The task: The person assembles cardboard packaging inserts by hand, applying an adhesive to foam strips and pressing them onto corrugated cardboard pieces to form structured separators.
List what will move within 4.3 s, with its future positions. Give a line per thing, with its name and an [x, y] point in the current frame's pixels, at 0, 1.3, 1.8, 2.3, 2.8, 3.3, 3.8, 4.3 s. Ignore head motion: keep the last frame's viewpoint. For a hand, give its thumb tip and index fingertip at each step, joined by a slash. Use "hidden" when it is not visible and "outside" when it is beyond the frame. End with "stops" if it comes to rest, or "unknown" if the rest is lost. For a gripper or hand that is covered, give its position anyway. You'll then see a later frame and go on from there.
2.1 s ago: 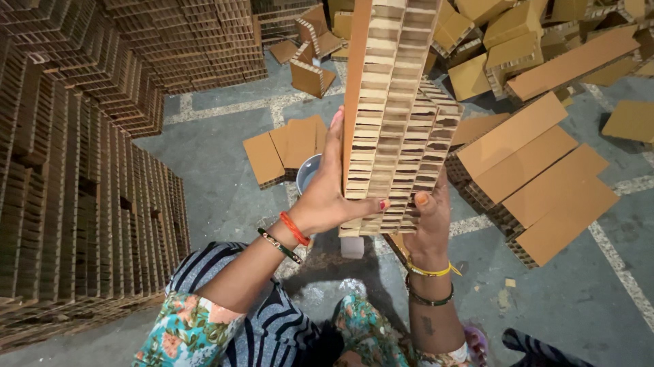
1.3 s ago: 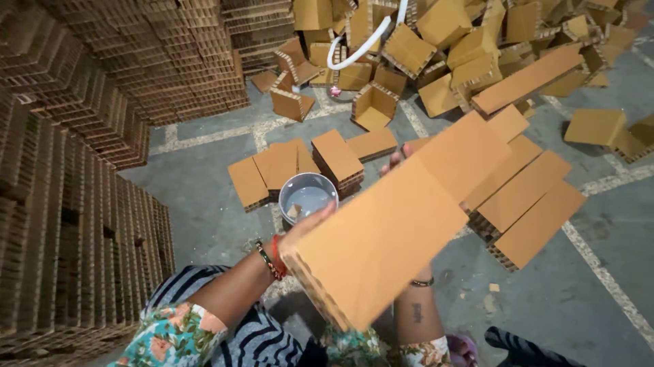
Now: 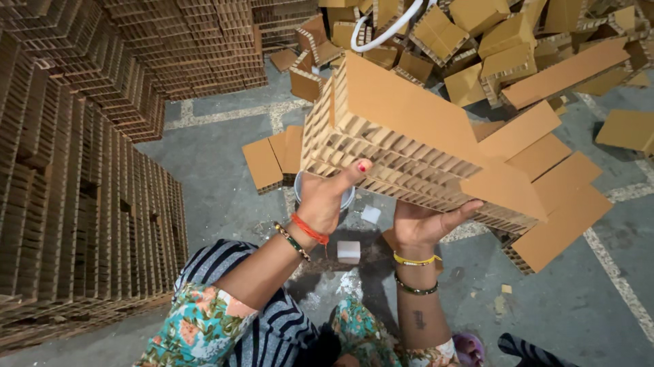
long stepped honeycomb cardboard assembly: [414, 153] [448, 172] [351, 125] [307, 86] [305, 116] [300, 124] [293, 124] [274, 109]
short honeycomb cardboard block: [390, 240] [390, 240] [390, 240] [390, 240] [396, 190] [432, 163] [477, 129] [537, 83]
left hand: [366, 167]/[352, 136] [348, 163]/[370, 144] [372, 193]/[380, 189] [242, 110]/[277, 75] [265, 135]/[287, 127] [254, 163]/[277, 129] [262, 152]/[279, 152] [274, 138]/[283, 123]
right hand: [478, 204]/[456, 158] [515, 219]/[493, 164] [448, 216]/[441, 161] [392, 275]/[422, 245] [413, 213]/[431, 202] [390, 213]/[406, 203] [383, 177]/[399, 170] [534, 180]/[520, 134]

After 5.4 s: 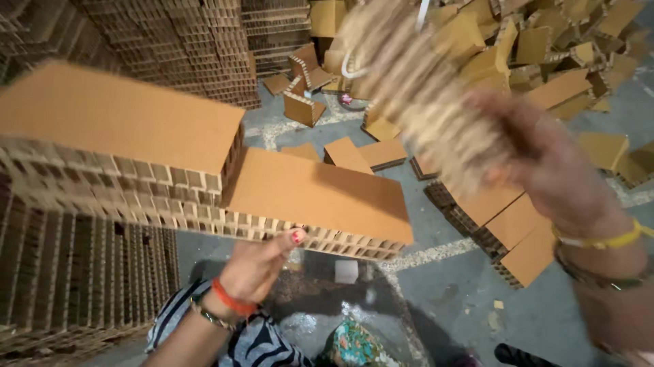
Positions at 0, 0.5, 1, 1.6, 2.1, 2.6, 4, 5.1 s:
long stepped honeycomb cardboard assembly: [215, 178] [240, 179] [247, 179] [253, 171] [258, 171] [257, 171] [421, 129] [292, 164]
short honeycomb cardboard block: [424, 92] [305, 146] [328, 118] [313, 110] [308, 134] [347, 151] [528, 68] [292, 125]
left hand: [299, 235]/[299, 218] [325, 226]/[328, 209] [328, 222]/[320, 191] [334, 217]/[327, 183] [333, 212]/[331, 191] [328, 214]/[324, 190] [237, 178]/[302, 162] [243, 298]/[161, 254]
right hand: [489, 172]/[469, 103] [450, 209]/[431, 157] [446, 210]/[415, 163] [449, 210]/[422, 164] [444, 209]/[416, 162] [445, 211]/[415, 165] [470, 149]/[424, 136] [387, 212]/[361, 180]

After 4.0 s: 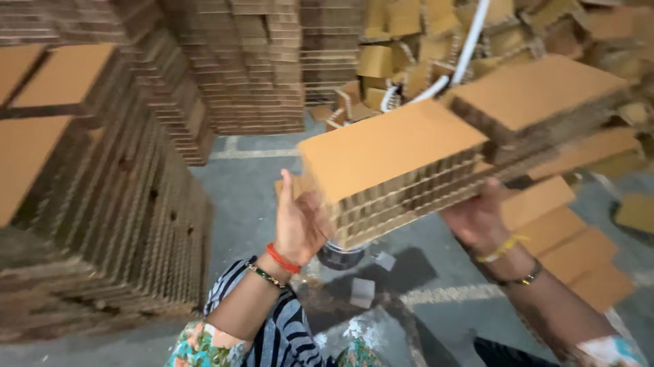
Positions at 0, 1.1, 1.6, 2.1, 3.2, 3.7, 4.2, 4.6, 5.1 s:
long stepped honeycomb cardboard assembly: [450, 158] [333, 171] outside outside outside outside hidden hidden hidden
short honeycomb cardboard block: [536, 100] [395, 99] hidden hidden outside outside hidden hidden hidden
white foam strip: [362, 293] [362, 293] [362, 293] [362, 293] [362, 293] [362, 293] [362, 293] [381, 291] [457, 235]
left hand: [282, 182]/[337, 177] [274, 285]/[212, 236] outside outside outside outside [129, 195]/[121, 161] [365, 303]/[411, 314] [337, 167]/[339, 167]
right hand: [495, 181]/[453, 166] [411, 234]/[389, 203] [435, 226]/[439, 216] [436, 244]/[442, 236] unknown

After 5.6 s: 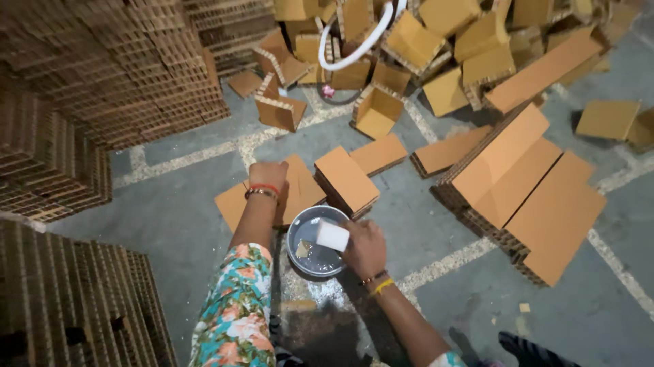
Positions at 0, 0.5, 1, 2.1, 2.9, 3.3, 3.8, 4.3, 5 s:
white foam strip: [330, 236] [342, 203] [370, 222] [386, 247] [498, 242] [502, 244] [498, 322] [530, 259] [441, 279]
short honeycomb cardboard block: [285, 194] [283, 181] [273, 165] [295, 200] [361, 228] [367, 237] [354, 223] [370, 252] [324, 190]
left hand: [281, 175]/[281, 170] [306, 201]/[282, 169] [286, 185]/[257, 149] [292, 201]/[273, 175] [351, 228]/[356, 227] [356, 228]/[363, 226] [336, 206]/[350, 204] [352, 230]/[361, 230] [294, 183]/[302, 176]
right hand: [338, 240]/[342, 226] [338, 234]/[343, 214] [357, 231]/[357, 229] [376, 233]/[363, 239] [416, 213]/[427, 203] [422, 219]/[433, 200] [378, 271]/[406, 239] [424, 212]/[439, 197] [357, 261]/[370, 232]

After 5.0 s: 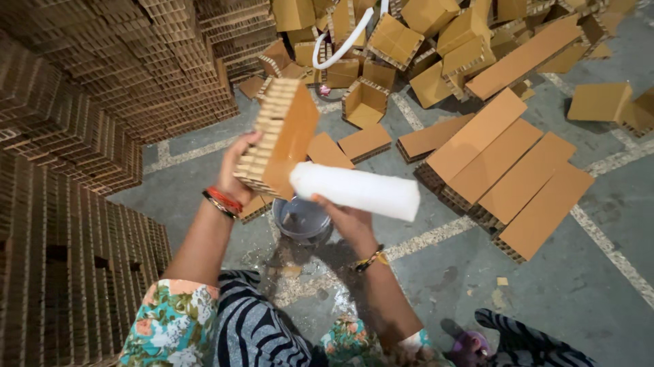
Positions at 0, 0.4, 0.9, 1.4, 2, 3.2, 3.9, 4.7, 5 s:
white foam strip: [355, 191] [399, 182] [368, 199] [411, 180] [358, 231] [356, 193] [440, 164] [347, 234] [399, 200]
short honeycomb cardboard block: [277, 138] [303, 164] [297, 165] [321, 186] [291, 165] [300, 148] [290, 186] [274, 162] [301, 190]
left hand: [254, 133]/[267, 134] [283, 159]/[302, 163] [280, 156]/[300, 166] [308, 173]/[323, 177] [271, 150]/[288, 153] [295, 171]/[277, 121] [273, 179]/[289, 185] [245, 155]/[273, 154] [277, 177]/[297, 186]
right hand: [313, 200]/[327, 179] [354, 177]/[367, 162] [322, 199]/[337, 176] [363, 175]/[376, 160] [327, 227]/[326, 208] [327, 199]/[326, 195] [403, 171]/[403, 156] [325, 226]/[322, 213] [368, 187]/[377, 175]

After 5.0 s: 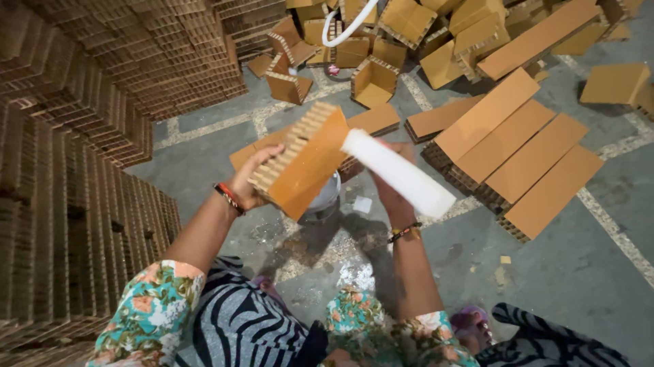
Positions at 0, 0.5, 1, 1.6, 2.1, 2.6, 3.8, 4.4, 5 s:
white foam strip: [399, 173] [532, 184] [564, 189] [453, 148] [421, 154] [421, 152] [311, 149] [325, 165] [393, 124]
short honeycomb cardboard block: [300, 160] [368, 230] [388, 212] stops
short honeycomb cardboard block: [340, 133] [340, 133] [340, 133] [340, 133] [340, 133] [316, 106] [164, 98] [193, 85] [244, 103]
left hand: [277, 146]/[297, 157] [350, 220]/[373, 221] [378, 226]/[384, 232] [377, 123]/[373, 119] [330, 143]/[333, 141] [341, 146]/[347, 135] [144, 96]/[184, 69] [186, 79]/[222, 58] [258, 82]/[279, 83]
right hand: [368, 159]/[377, 147] [496, 163]/[497, 163] [521, 169]/[531, 164] [421, 144]/[421, 141] [415, 152]/[407, 154] [418, 151]/[410, 153] [307, 165]/[316, 139] [325, 184]/[334, 161] [386, 133]/[375, 125]

